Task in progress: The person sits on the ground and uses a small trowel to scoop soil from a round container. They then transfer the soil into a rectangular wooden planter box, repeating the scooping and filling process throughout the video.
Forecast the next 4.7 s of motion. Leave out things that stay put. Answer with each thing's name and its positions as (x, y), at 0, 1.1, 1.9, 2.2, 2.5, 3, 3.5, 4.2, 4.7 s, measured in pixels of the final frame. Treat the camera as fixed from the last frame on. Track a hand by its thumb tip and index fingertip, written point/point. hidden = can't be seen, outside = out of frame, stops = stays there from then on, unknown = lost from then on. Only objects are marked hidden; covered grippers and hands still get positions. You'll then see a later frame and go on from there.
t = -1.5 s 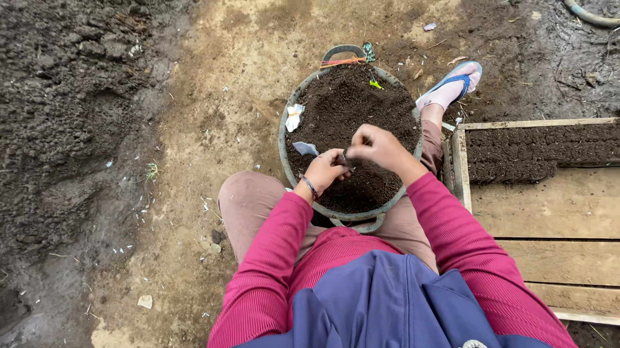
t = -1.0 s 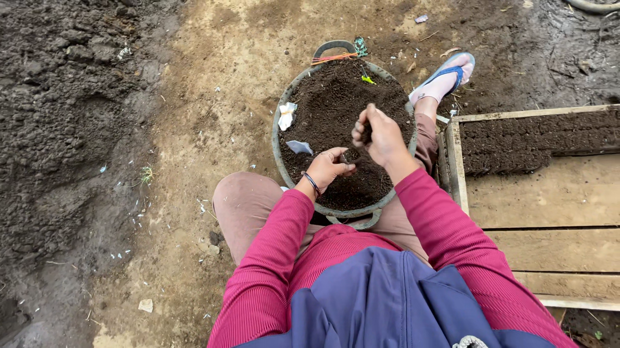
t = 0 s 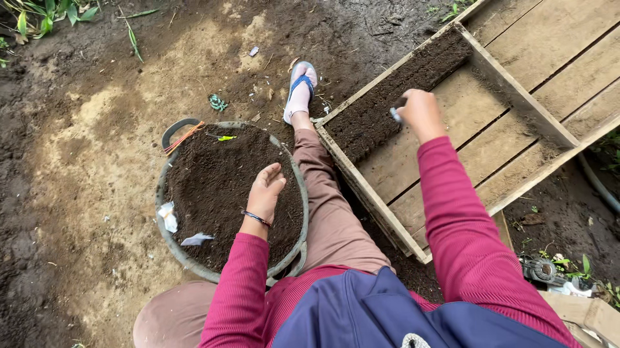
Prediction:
small clear plastic seedling bag: hidden hidden (246, 234) (248, 237) (248, 237) (240, 246) (236, 225) (243, 216) (235, 221)
left hand: (284, 181)/(277, 165) (185, 238)/(191, 243) (236, 223)/(231, 224) (245, 228)/(242, 232) (245, 240)/(244, 239) (238, 243)/(239, 242) (232, 231)/(233, 225) (248, 221)/(244, 219) (236, 222)/(232, 208)
right hand: (397, 115)/(398, 104) (321, 130)/(319, 116) (235, 225)/(233, 223) (250, 235)/(250, 230) (257, 245)/(252, 242) (247, 248)/(240, 249) (237, 216)/(230, 207) (207, 186)/(215, 205) (237, 236)/(218, 210)

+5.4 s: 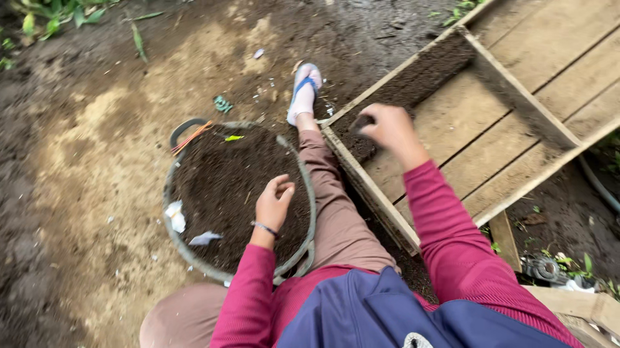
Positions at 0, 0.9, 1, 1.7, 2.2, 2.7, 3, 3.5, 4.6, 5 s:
small clear plastic seedling bag: hidden hidden hidden (233, 235) (263, 232) (246, 227) (254, 221) (258, 211) (257, 211) (397, 107)
left hand: (292, 191)/(288, 178) (198, 248)/(194, 236) (190, 246)/(184, 238) (223, 226)/(223, 229) (253, 228)/(254, 227) (239, 229)/(243, 224) (249, 224)/(250, 218) (262, 218)/(257, 216) (267, 214)/(269, 213) (338, 178)/(335, 157)
right hand: (365, 131)/(362, 118) (384, 105)/(387, 100) (341, 118)/(340, 106) (221, 228)/(220, 224) (263, 232)/(264, 225) (259, 211)/(253, 202) (261, 215)/(260, 204) (227, 183)/(232, 196) (259, 217)/(252, 204) (394, 111)/(397, 97)

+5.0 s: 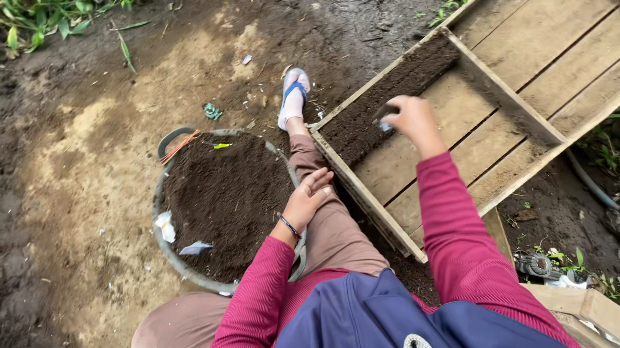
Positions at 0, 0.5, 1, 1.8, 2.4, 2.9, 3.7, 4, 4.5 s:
small clear plastic seedling bag: hidden hidden hidden (242, 240) (229, 248) (237, 238) (238, 232) (236, 239) (309, 180)
left hand: (329, 191)/(326, 170) (255, 228)/(256, 217) (185, 247)/(181, 249) (238, 232)/(232, 236) (228, 249)/(228, 249) (234, 241)/(235, 234) (247, 235)/(243, 234) (237, 239)/(233, 225) (304, 198)/(302, 185)
right hand: (383, 122)/(385, 108) (397, 104)/(396, 99) unknown

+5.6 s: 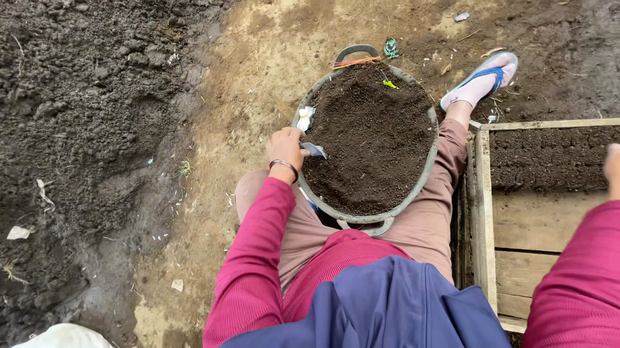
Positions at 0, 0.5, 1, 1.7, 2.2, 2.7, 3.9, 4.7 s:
small clear plastic seedling bag: hidden (335, 148) (359, 174) (363, 192) (340, 170) (360, 173) (353, 162) outside
left hand: (309, 152)/(303, 138) (325, 147)/(325, 146) (356, 159)/(351, 163) (356, 187)/(358, 187) (333, 169)/(340, 169) (356, 173)/(361, 170) (349, 171)/(348, 154) (453, 175)/(462, 167)

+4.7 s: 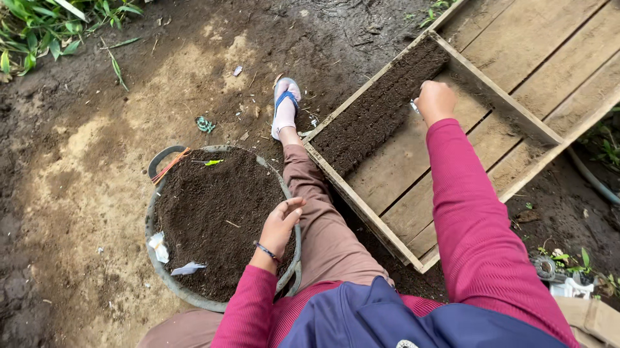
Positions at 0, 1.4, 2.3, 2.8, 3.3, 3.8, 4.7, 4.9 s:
small clear plastic seedling bag: hidden (224, 265) (223, 253) (209, 244) (245, 230) (234, 235) (248, 211) (328, 153)
small clear plastic seedling bag: hidden (234, 265) (248, 261) stops
left hand: (301, 212)/(303, 199) (210, 255)/(209, 259) (217, 252)/(221, 255) (208, 250)/(208, 241) (250, 239)/(248, 231) (244, 242)/(240, 242) (239, 245)/(231, 236) (234, 257)/(232, 252)
right hand: (421, 101)/(422, 94) (214, 257)/(212, 254) (236, 255)/(228, 251) (253, 257)/(246, 240) (213, 214)/(218, 218) (196, 233)/(202, 242) (252, 221)/(244, 206) (327, 162)/(326, 146)

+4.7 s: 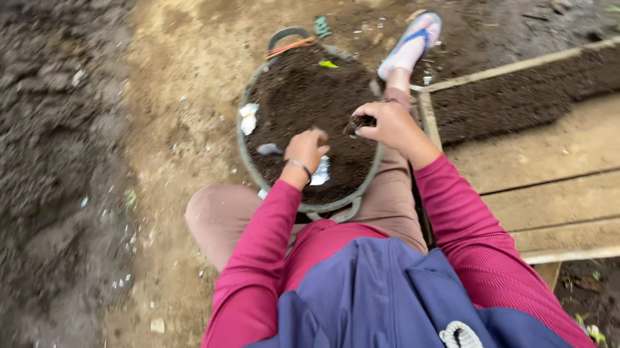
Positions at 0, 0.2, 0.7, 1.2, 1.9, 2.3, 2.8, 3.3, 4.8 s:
small clear plastic seedling bag: (359, 123) (466, 106) (585, 91) hidden hidden hidden hidden hidden hidden
small clear plastic seedling bag: hidden hidden (334, 141) (408, 135) (340, 165) (312, 146) (307, 135) (317, 130) (319, 141)
left hand: (325, 152)/(321, 140) (316, 160)/(314, 155) (329, 135)/(328, 139) (407, 121)/(406, 118) (333, 162)/(331, 162) (307, 145)/(313, 145) (303, 138)/(307, 132) (319, 139)/(313, 135) (329, 145)/(324, 133)
right hand: (359, 133)/(357, 116) (461, 114)/(468, 97) (587, 97)/(593, 88) (518, 86)/(523, 75) (347, 166)/(347, 161) (330, 135)/(318, 136) (313, 132)/(315, 120) (305, 83)/(306, 99) (311, 100)/(307, 107)

